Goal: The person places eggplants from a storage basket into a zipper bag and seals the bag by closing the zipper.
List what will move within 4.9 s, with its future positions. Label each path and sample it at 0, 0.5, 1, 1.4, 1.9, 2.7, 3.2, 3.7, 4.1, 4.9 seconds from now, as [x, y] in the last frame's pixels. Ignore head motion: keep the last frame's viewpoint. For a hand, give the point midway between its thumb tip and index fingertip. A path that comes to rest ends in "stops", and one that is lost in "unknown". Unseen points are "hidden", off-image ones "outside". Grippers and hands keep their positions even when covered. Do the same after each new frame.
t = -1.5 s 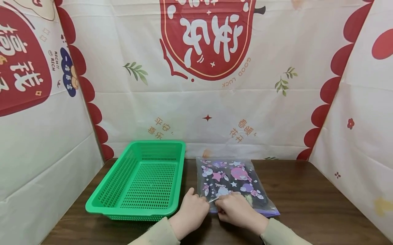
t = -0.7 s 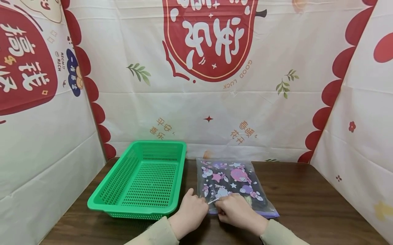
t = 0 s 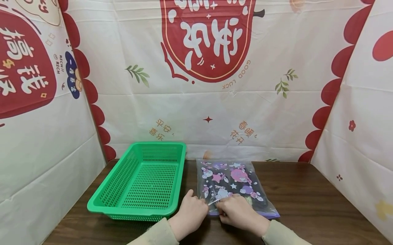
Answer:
right hand: [229, 215] [229, 215] [231, 215] [232, 215] [233, 215] [235, 216] [236, 216] [238, 216] stops

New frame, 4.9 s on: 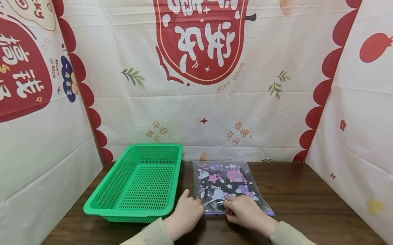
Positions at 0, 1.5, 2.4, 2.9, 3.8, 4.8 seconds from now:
right hand: [235, 214] [238, 214] [239, 214] [240, 214] [241, 214] [244, 213]

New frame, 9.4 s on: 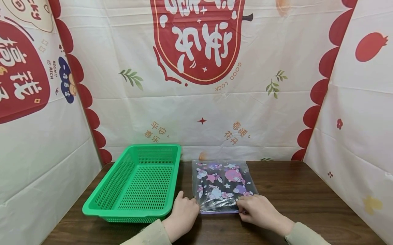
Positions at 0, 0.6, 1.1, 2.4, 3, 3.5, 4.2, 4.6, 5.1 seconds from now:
right hand: [249, 213] [251, 213] [251, 213] [254, 214] [256, 214] [257, 214] [259, 214] [260, 214] [262, 214]

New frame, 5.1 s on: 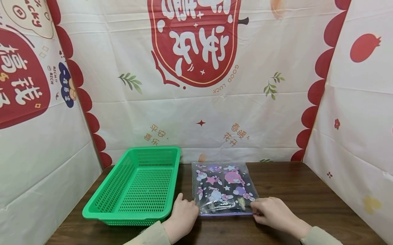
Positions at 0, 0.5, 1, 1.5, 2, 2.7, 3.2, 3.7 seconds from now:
right hand: [262, 215] [263, 215] [265, 214] [267, 213] stops

